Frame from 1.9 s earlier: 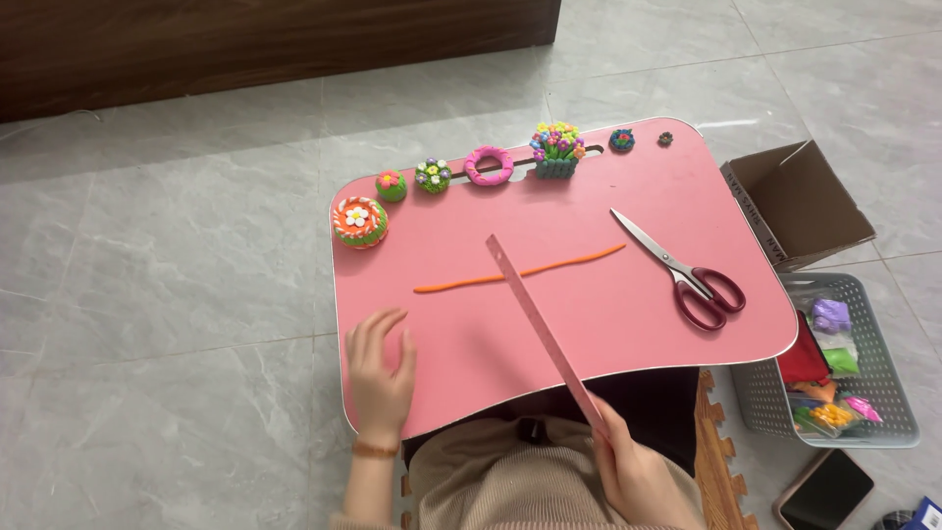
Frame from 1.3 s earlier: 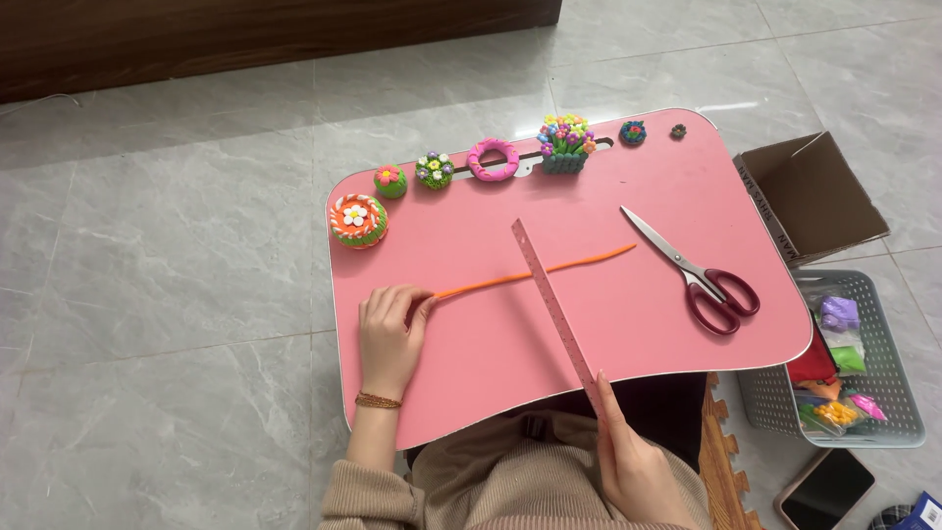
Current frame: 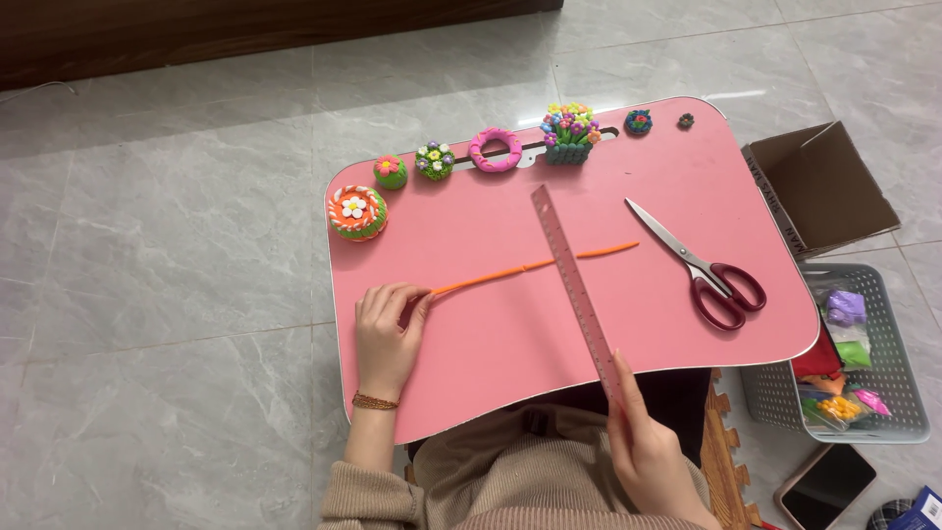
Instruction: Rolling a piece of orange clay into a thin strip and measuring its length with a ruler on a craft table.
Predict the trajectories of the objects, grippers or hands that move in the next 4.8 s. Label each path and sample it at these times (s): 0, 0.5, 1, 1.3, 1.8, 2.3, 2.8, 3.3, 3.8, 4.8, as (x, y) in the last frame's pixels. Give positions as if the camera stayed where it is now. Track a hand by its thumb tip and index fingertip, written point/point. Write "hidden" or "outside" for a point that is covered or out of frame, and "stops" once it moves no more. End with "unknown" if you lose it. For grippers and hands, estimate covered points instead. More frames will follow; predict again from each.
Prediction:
pink ruler: (583, 306) (615, 299) (619, 292) (632, 279) (616, 290) (606, 285) (597, 283) (588, 282) (585, 276) (622, 256)
orange clay strip: (530, 268) (495, 275) (495, 277) (495, 275) (495, 276) (497, 273) (496, 275) (497, 273) (500, 295) (558, 254)
left hand: (430, 302)/(425, 293) (399, 300)/(394, 294) (395, 299)/(391, 293) (396, 300)/(392, 293) (395, 300)/(392, 293) (396, 301)/(393, 294) (396, 301)/(393, 294) (397, 301)/(393, 295) (397, 304)/(392, 299) (406, 302)/(403, 289)
right hand: (614, 419)/(623, 357) (640, 410)/(652, 351) (665, 398)/(661, 342) (673, 391)/(673, 334) (663, 386)/(660, 332) (660, 385)/(650, 333) (655, 384)/(646, 332) (644, 381)/(630, 331) (641, 374)/(631, 326) (653, 363)/(663, 310)

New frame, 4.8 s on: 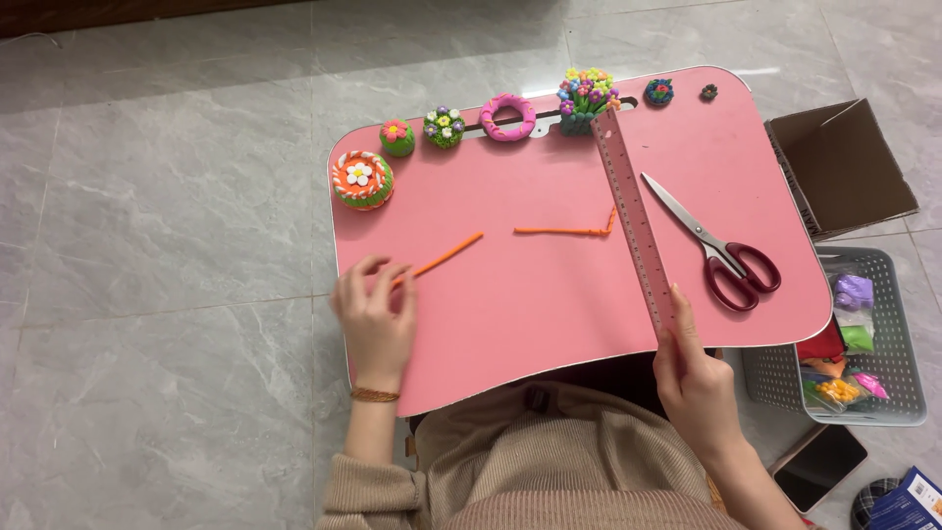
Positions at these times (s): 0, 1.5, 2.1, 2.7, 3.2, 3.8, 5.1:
pink ruler: (637, 234) (578, 250) (576, 248) (573, 248) (578, 243) (559, 248) (551, 252)
left hand: (415, 278)/(411, 265) (521, 255)/(516, 252) (524, 256)/(519, 253) (524, 255)/(521, 253) (525, 256)/(520, 253) (527, 257)/(522, 254) (515, 267)/(511, 262)
right hand: (665, 342)/(678, 290) (639, 341)/(628, 295) (637, 341)/(628, 295) (633, 342)/(607, 296) (625, 340)/(610, 292) (618, 345)/(595, 301) (613, 347)/(590, 303)

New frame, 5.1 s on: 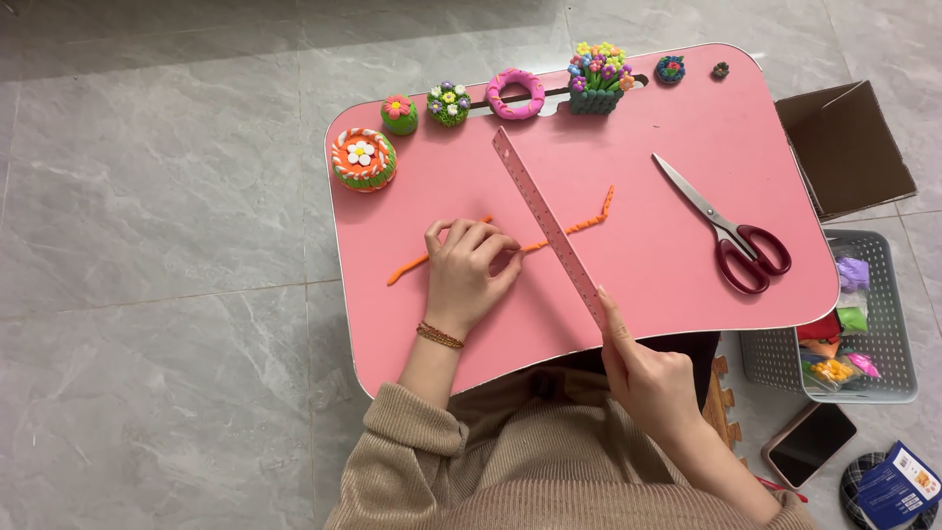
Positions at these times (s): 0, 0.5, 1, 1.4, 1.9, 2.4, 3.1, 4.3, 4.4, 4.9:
pink ruler: (556, 238) (540, 245) (532, 248) (595, 218) (732, 213) (726, 222) (698, 215) (622, 267) (620, 267) (614, 264)
orange clay strip: (573, 230) (574, 230) (575, 229) (567, 232) (597, 180) (565, 163) (545, 160) stops
orange clay strip: (424, 259) (424, 259) (424, 259) (424, 259) (424, 259) (424, 259) hidden (559, 230) (560, 231) (546, 233)
left hand: (520, 253)/(515, 248) (517, 256)/(512, 254) (519, 260)/(514, 252) (513, 253)/(510, 251) (600, 141)/(601, 143) (538, 143)/(534, 134) (501, 218)/(496, 220) (576, 233)/(576, 233) stops
right hand: (618, 334)/(597, 290) (603, 337)/(593, 293) (600, 339)/(588, 295) (635, 335)/(647, 290) (723, 332)/(762, 287) (726, 328)/(758, 284) (706, 328)/(736, 283) (671, 375)/(669, 330) stops

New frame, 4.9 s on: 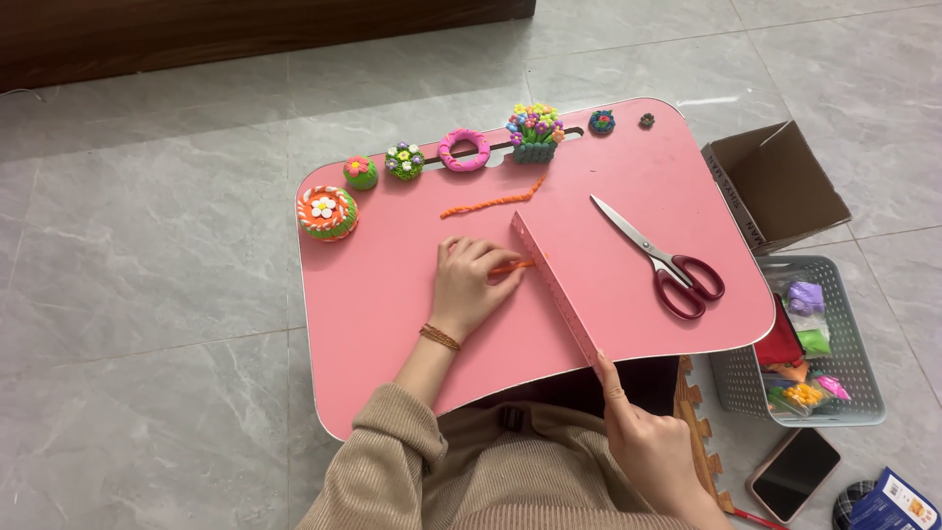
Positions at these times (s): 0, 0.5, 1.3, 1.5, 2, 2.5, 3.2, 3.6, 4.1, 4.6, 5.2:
pink ruler: (559, 294) (550, 293) (535, 299) (538, 300) (547, 304) (532, 301) (513, 312) (508, 315) (508, 311) (506, 314) (494, 313)
left hand: (519, 268)/(517, 265) (497, 273)/(496, 269) (484, 277)/(482, 274) (474, 277)/(474, 277) (464, 283)/(465, 282) (455, 291)/(455, 291) (451, 300)/(449, 302) stops
right hand: (619, 399)/(608, 351) (612, 399)/(601, 349) (600, 402)/(583, 356) (598, 397)/(587, 352) (600, 397)/(590, 354) (598, 401)/(583, 359) (586, 411)/(568, 367) (581, 413)/(561, 370) (579, 415)/(560, 370) (578, 411)/(561, 366) (572, 410)/(550, 366)

